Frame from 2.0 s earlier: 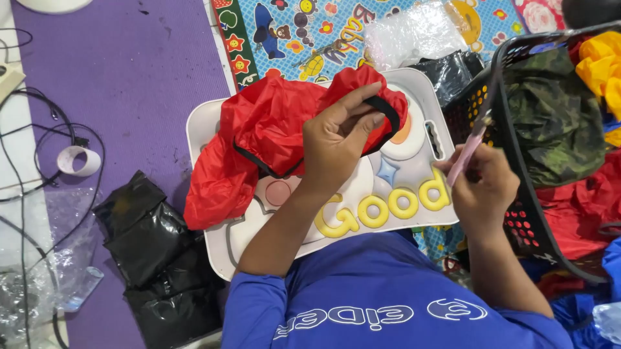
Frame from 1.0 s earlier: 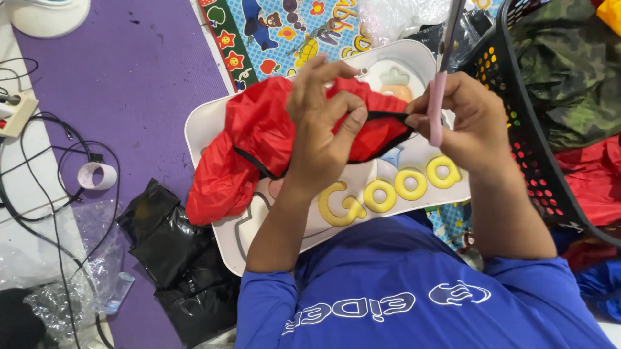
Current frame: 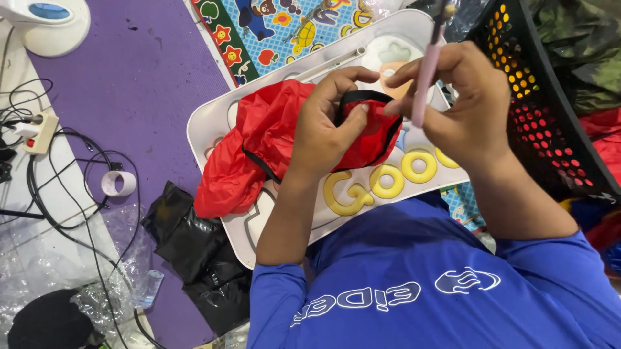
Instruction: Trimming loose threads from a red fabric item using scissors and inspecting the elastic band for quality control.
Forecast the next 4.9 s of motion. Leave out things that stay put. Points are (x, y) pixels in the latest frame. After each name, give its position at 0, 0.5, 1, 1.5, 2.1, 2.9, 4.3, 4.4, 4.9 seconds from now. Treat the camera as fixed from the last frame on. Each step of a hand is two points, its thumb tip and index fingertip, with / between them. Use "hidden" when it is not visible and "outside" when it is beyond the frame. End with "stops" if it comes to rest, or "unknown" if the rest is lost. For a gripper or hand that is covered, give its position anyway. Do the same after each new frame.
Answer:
pink-handled scissors: (434, 47) (448, 24) (406, 41) (411, 42) (428, 34) (422, 110) (418, 114) (418, 114) (429, 113)
left hand: (366, 104)/(362, 104) (373, 107)/(373, 100) (377, 111)/(374, 106) (373, 108)/(376, 95) (364, 104)/(371, 92) (357, 96)/(351, 80) (353, 94)/(350, 78) (353, 92)/(351, 78) (350, 88)/(347, 77)
right hand: (382, 100)/(409, 89) (392, 77)/(424, 64) (377, 90)/(400, 84) (377, 96)/(394, 83) (387, 83)/(410, 74) (419, 158)/(447, 143) (421, 143)/(456, 147) (421, 143)/(455, 148) (426, 157)/(455, 135)

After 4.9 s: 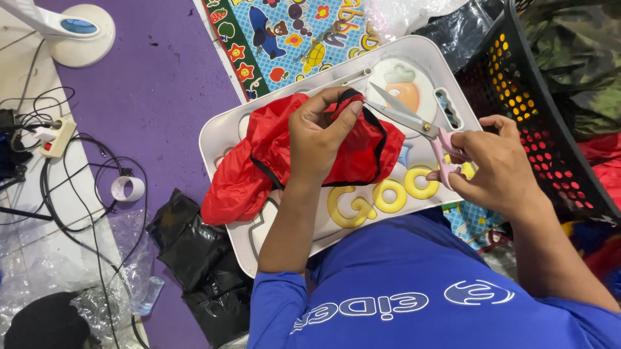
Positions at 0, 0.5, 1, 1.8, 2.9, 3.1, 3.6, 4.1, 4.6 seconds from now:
pink-handled scissors: (433, 131) (428, 131) (419, 132) (421, 131) (435, 125) (434, 125) (431, 125) (431, 125) (461, 110)
right hand: (430, 173)/(458, 153) (427, 175)/(450, 152) (424, 168)/(447, 162) (437, 154)/(453, 165) (442, 150)/(469, 151) (442, 139)/(463, 147) (448, 136)/(461, 146) (458, 134)/(464, 147) (445, 151)/(483, 142)

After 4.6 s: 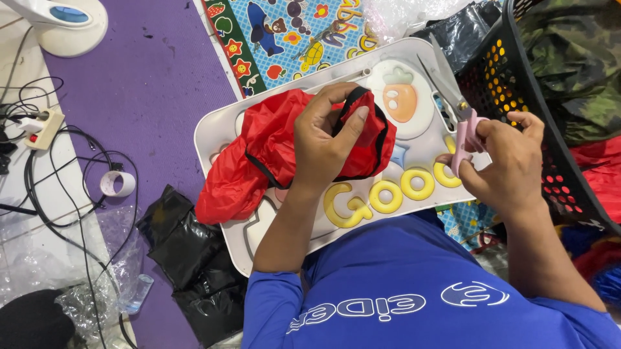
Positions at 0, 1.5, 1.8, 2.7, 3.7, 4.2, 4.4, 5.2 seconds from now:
red fabric cover with black elastic band: (284, 144) (301, 122) (306, 124) (331, 116) (327, 128) (328, 139) (330, 139) (340, 133)
pink-handled scissors: (463, 111) (435, 127) (427, 125) stops
left hand: (363, 110)/(361, 96) (359, 119)/(370, 108) (358, 107)/(370, 113) (333, 114)/(332, 125) (333, 123)/(328, 112) (307, 109)/(315, 124) (326, 115)/(330, 122) (315, 122)/(326, 144)
right hand: (444, 152)/(481, 144) (423, 136)/(436, 118) (397, 117)/(399, 116) (439, 124)/(440, 123) (438, 127)/(432, 124) (451, 107)/(447, 113) (433, 105)/(432, 111) (437, 115)/(441, 137)

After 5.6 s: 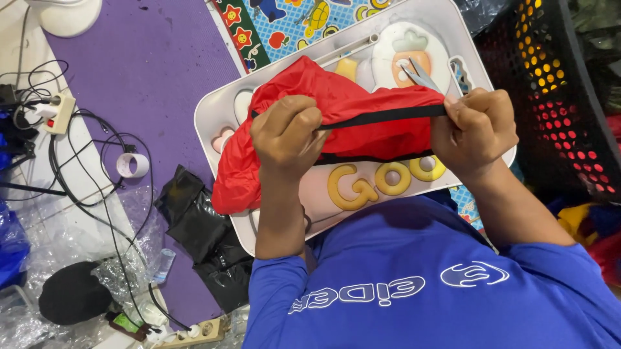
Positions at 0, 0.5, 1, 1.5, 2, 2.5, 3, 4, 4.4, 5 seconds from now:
red fabric cover with black elastic band: (332, 116) (331, 113) (333, 110) (316, 136) (308, 158) (289, 167) (287, 168) (307, 175) (324, 179) (352, 173)
left hand: (300, 115)/(312, 122) (339, 92)/(341, 91) (353, 112)/(341, 104) (302, 150)/(305, 159) (323, 186)/(303, 178) (356, 165)/(344, 161) (349, 173)/(346, 168) (301, 174)/(314, 185) (299, 165)/(301, 162) (280, 162)/(290, 177)
right hand: (454, 92)/(455, 115) (444, 101)/(437, 98) (449, 107)/(447, 105) (456, 111)/(442, 109) (434, 112)/(438, 117) (374, 168)/(371, 155) (385, 150)/(393, 144) (450, 119)/(436, 132) (434, 103)/(434, 105) (426, 73)/(424, 78)

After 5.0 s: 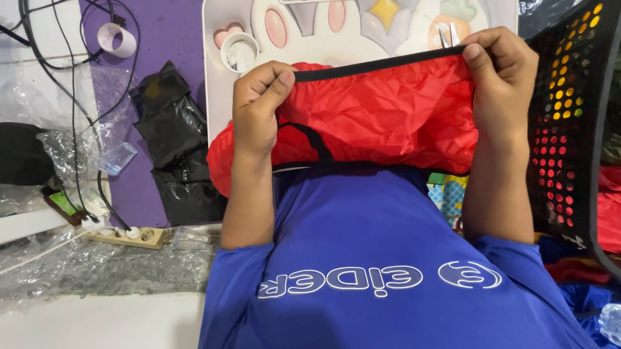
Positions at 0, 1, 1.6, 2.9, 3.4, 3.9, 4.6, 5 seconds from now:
red fabric cover with black elastic band: (354, 116) (347, 108) (352, 91) (362, 73) (362, 73) (359, 79) (361, 79) (368, 82)
left hand: (288, 71)/(292, 94) (321, 83)/(324, 86) (295, 102)/(295, 114) (319, 99)/(319, 106) (322, 111)/(323, 129) (325, 120)/(322, 137) (341, 114)/(336, 121) (344, 107)/(350, 114)
right hand: (468, 40)/(462, 48) (407, 64)/(406, 74) (455, 72)/(453, 80) (416, 94)/(417, 94) (399, 95)/(394, 108) (412, 102)/(410, 111) (392, 103)/(390, 109) (384, 98)/(383, 103)

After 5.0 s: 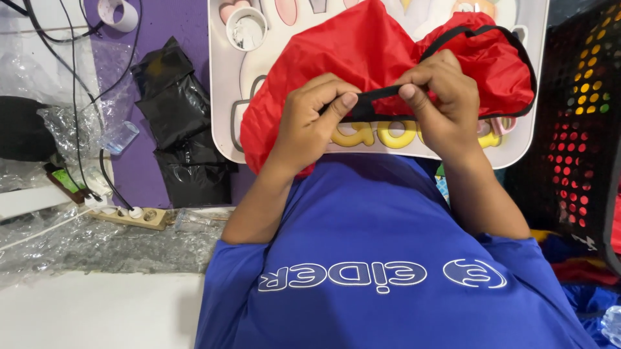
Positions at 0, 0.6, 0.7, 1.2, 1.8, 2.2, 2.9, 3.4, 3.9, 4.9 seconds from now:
red fabric cover with black elastic band: (383, 68) (386, 73) (386, 73) (386, 75) (395, 77) (396, 65) (382, 63) (383, 56) stops
pink-handled scissors: (497, 122) (497, 122) (497, 122) (497, 122) (497, 122) (497, 122) (497, 122) (484, 101) (529, 84) hidden
left hand: (356, 94)/(362, 102) (346, 109)/(361, 113) (350, 108)/(357, 115) (355, 110)/(371, 106) (336, 90)/(337, 89) (317, 71)/(329, 63) (321, 70)/(333, 65) (325, 80)/(324, 67) (308, 70)/(318, 83) (357, 103)/(359, 117)
right hand: (400, 85)/(398, 90) (398, 84)/(393, 89) (393, 86)/(390, 91) (379, 83)/(372, 86) (398, 75)/(404, 67) (528, 108)/(533, 107) (463, 115)/(490, 117) (478, 115)/(505, 114) (514, 119)/(509, 119) (397, 93)/(410, 82)

